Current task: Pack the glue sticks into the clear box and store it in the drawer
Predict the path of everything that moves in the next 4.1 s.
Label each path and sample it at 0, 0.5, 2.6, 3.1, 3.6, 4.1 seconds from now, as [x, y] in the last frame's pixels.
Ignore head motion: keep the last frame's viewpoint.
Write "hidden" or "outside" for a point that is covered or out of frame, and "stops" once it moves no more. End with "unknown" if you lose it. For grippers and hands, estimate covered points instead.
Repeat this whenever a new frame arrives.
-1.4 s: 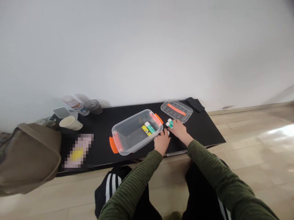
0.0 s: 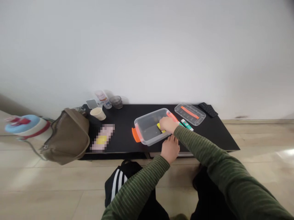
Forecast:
green and white glue stick: hidden hidden [180, 132] [192, 123] [188, 123] [189, 123]
yellow glue stick: [161, 128] hidden [180, 137] [193, 129] [190, 127] [191, 126]
pair of white glue caps: hidden hidden [175, 131] [179, 140] [178, 134] [177, 132]

